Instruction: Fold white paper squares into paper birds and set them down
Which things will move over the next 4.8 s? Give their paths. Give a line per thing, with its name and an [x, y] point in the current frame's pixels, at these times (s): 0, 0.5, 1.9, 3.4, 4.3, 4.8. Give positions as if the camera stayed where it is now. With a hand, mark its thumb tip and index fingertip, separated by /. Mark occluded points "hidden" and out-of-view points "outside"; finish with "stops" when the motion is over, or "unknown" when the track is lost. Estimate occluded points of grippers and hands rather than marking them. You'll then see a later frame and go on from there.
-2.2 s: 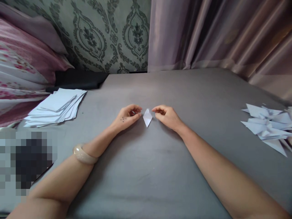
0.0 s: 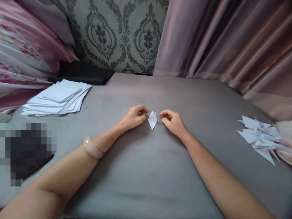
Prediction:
left hand: [143, 117]/[148, 114] [153, 120]/[153, 117] [154, 119]/[151, 121] [155, 119]/[153, 122] [156, 119]/[155, 121] [156, 119]/[156, 121]
right hand: [163, 120]/[160, 117] [161, 119]/[158, 118] [156, 115]/[156, 120] [156, 118]/[159, 121] stops

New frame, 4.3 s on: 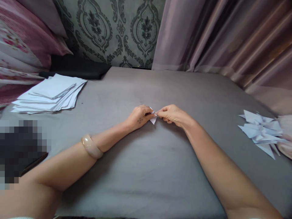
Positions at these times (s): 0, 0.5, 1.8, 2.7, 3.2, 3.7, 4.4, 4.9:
white paper bird: [154, 118] [153, 118] [147, 110] [149, 112] [149, 110] [149, 110] [146, 109] [149, 110]
left hand: [155, 115]/[154, 117] [155, 115]/[155, 117] [140, 105]/[143, 102] [149, 107]/[145, 113] [149, 108]/[146, 112] [148, 107]/[146, 112] [139, 105]/[144, 103] [145, 115]/[146, 110]
right hand: [155, 117]/[161, 117] [156, 114]/[161, 117] [154, 110]/[154, 112] [147, 104]/[148, 107] [148, 103]/[148, 107] [148, 104]/[148, 107] [151, 114]/[153, 114] [159, 110]/[156, 109]

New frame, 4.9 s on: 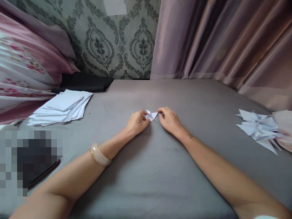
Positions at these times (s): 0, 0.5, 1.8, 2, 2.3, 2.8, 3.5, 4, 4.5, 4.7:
left hand: [148, 120]/[148, 116] [151, 118]/[150, 111] [150, 116]/[153, 116] [151, 115]/[153, 116] [151, 115]/[154, 116] [152, 116]/[154, 117] [153, 116]/[155, 118] [153, 116]/[155, 118] [154, 115]/[155, 118] [152, 114]/[153, 116]
right hand: [160, 115]/[157, 114] [155, 118]/[153, 118] [152, 113]/[152, 116] [153, 113]/[153, 117] [151, 113]/[154, 117] [154, 116]/[156, 116] [153, 116]/[156, 118] [153, 117]/[156, 118] [155, 117]/[158, 119] [156, 115]/[157, 117]

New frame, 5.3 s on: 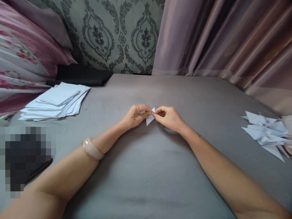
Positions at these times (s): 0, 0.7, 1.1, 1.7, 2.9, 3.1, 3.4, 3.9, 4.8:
white paper bird: [150, 117] [151, 117] [151, 112] [150, 111] [190, 85] [192, 88] [192, 89] [195, 89] [195, 89]
left hand: [152, 113]/[154, 115] [152, 114]/[154, 115] [144, 115]/[147, 117] [144, 114]/[150, 113] [141, 110]/[145, 104] [141, 110]/[146, 105] [142, 111]/[146, 106] [141, 109]/[144, 105] [51, 95]/[51, 92]
right hand: [154, 115]/[154, 116] [157, 116]/[156, 117] [161, 114]/[155, 114] [156, 116]/[150, 115] [193, 87]/[193, 89] [188, 87]/[192, 84] [189, 90]/[192, 89] [179, 109]/[179, 106] [174, 115]/[172, 110]

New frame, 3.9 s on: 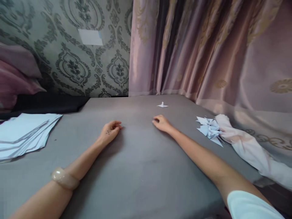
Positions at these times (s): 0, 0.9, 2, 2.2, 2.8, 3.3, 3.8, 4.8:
white paper square: hidden hidden hidden hidden [15, 125] outside [75, 108] [132, 139]
left hand: [120, 128]/[122, 124] [9, 130]/[8, 126] [36, 128]/[22, 125] [37, 129]/[24, 124] [25, 132]/[15, 126] [0, 129]/outside [70, 107]/[72, 109] [124, 139]/[121, 144]
right hand: [153, 122]/[153, 119] [149, 128]/[148, 124] [149, 128]/[148, 124] [149, 128]/[148, 124] [149, 129]/[148, 124] [149, 129]/[148, 124] [147, 127]/[146, 122] [146, 139]/[139, 142]

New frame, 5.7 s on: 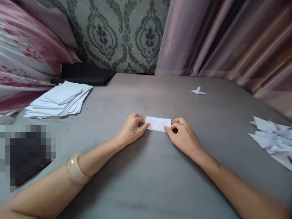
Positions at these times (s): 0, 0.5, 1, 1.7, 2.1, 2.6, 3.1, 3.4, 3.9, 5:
left hand: [150, 124]/[144, 129] [150, 124]/[143, 128] [149, 125]/[143, 127] [147, 135]/[147, 136] [141, 136]/[142, 138] [147, 129]/[149, 128] [157, 128]/[156, 126] [150, 118]/[151, 116] [146, 133]/[155, 128] [154, 127]/[151, 131]
right hand: [166, 127]/[171, 134] [167, 127]/[171, 134] [167, 128]/[172, 134] [161, 134]/[157, 131] [155, 140]/[152, 131] [165, 136]/[161, 135] [165, 129]/[163, 121] [167, 128]/[167, 113] [166, 132]/[159, 128] [162, 127]/[165, 133]

